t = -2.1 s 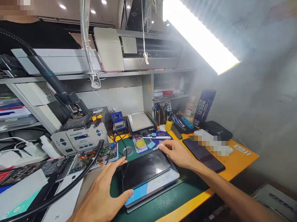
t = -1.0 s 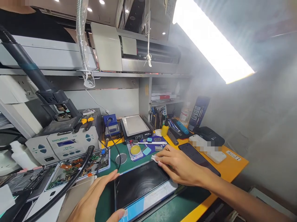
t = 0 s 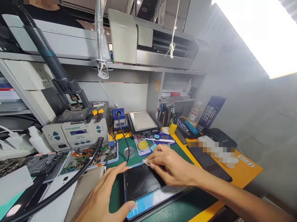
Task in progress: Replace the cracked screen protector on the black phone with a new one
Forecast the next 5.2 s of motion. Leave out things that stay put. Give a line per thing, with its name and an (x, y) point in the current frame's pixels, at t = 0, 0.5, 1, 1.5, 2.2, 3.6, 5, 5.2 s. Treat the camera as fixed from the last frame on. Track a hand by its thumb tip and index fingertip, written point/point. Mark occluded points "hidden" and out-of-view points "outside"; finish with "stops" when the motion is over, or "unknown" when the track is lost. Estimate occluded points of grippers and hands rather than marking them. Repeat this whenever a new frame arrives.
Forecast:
black phone: (144, 181) (149, 179) (151, 179) (129, 196) hidden hidden hidden hidden
small white cleaning wipe: (146, 162) (137, 162) (147, 153) (138, 164) hidden hidden hidden hidden
left hand: (124, 195)/(126, 165) (126, 196)/(124, 163) (131, 198)/(121, 163) outside/(77, 192) unknown
right hand: (153, 166)/(147, 170) (141, 164)/(147, 173) (149, 151)/(147, 156) (142, 161)/(139, 167) unknown

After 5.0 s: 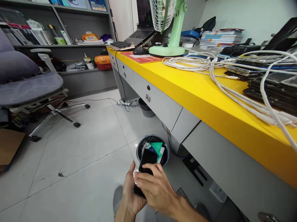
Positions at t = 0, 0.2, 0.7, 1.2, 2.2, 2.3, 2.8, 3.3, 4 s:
black phone: (147, 168) (146, 182) (142, 177) (138, 172) (139, 173) (139, 174) (138, 175) (142, 173) (142, 176)
small white cleaning wipe: (136, 176) (141, 164) (151, 145) (149, 173) (150, 180) (148, 171) (147, 166) (151, 175) (154, 141)
left hand: (139, 162)/(152, 165) (140, 161)/(152, 168) (138, 163)/(151, 167) (133, 161)/(142, 160) (133, 162)/(139, 165) (134, 162)/(139, 165) (135, 164)/(139, 166) (136, 164)/(144, 164) (137, 164)/(149, 166)
right hand: (141, 183)/(132, 181) (144, 171)/(136, 169) (151, 144)/(151, 143) (150, 173)/(146, 175) (148, 174)/(153, 181) (148, 171)/(153, 177) (146, 166)/(150, 171) (150, 173)/(152, 177) (153, 139)/(154, 142)

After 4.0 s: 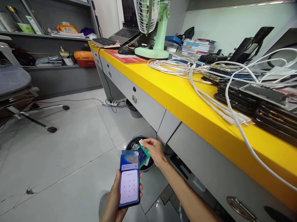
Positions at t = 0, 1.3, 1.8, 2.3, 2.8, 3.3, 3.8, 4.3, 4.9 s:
black phone: (129, 179) (128, 182) (124, 186) (115, 184) (117, 175) (108, 170) (103, 168) (112, 162) (110, 162)
small white cleaning wipe: (141, 142) (128, 151) (139, 147) (131, 154) (122, 163) (127, 178) (113, 189) (139, 159) (140, 158)
left hand: (124, 168)/(137, 168) (123, 171)/(139, 179) (120, 172)/(133, 176) (112, 172)/(123, 171) (110, 167)/(120, 164) (98, 167)/(112, 160) (92, 172)/(110, 160) (100, 164)/(116, 152) (98, 165)/(115, 152)
right hand: (140, 141)/(142, 144) (128, 151)/(129, 150) (139, 144)/(137, 145) unknown

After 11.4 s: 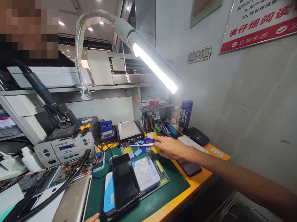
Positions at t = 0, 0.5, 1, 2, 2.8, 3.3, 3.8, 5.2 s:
small white cleaning wipe: (144, 168) (144, 168) (144, 168) (129, 172) (125, 169) (125, 167) (127, 173) (125, 157)
small yellow bottle: (156, 148) (157, 134) (157, 132) stops
right hand: (159, 152)/(155, 149) (156, 132)/(157, 130) (153, 134)/(154, 130) (141, 178)/(133, 178) (139, 183)/(125, 173) (138, 178)/(124, 172) (138, 180)/(125, 171) (131, 165)/(129, 169)

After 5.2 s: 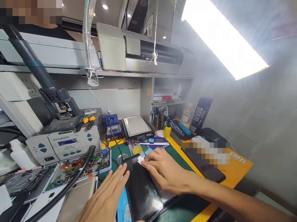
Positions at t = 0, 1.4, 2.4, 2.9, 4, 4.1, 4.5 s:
black phone: (143, 190) (143, 189) (145, 200) (151, 211) (152, 212) (150, 210) (146, 203)
small white cleaning wipe: (141, 160) (142, 170) (142, 162) (147, 170) (154, 190) (152, 182) (150, 178)
left hand: (135, 217)/(131, 173) (125, 207)/(130, 174) outside/(133, 180) outside/(137, 192) outside/(138, 190) outside/(138, 191) outside/(136, 186)
right hand: (151, 171)/(146, 176) (148, 175)/(137, 172) (144, 156)/(142, 166) (159, 187)/(145, 176) (166, 201)/(150, 188) (166, 199)/(150, 187) (170, 202)/(151, 190)

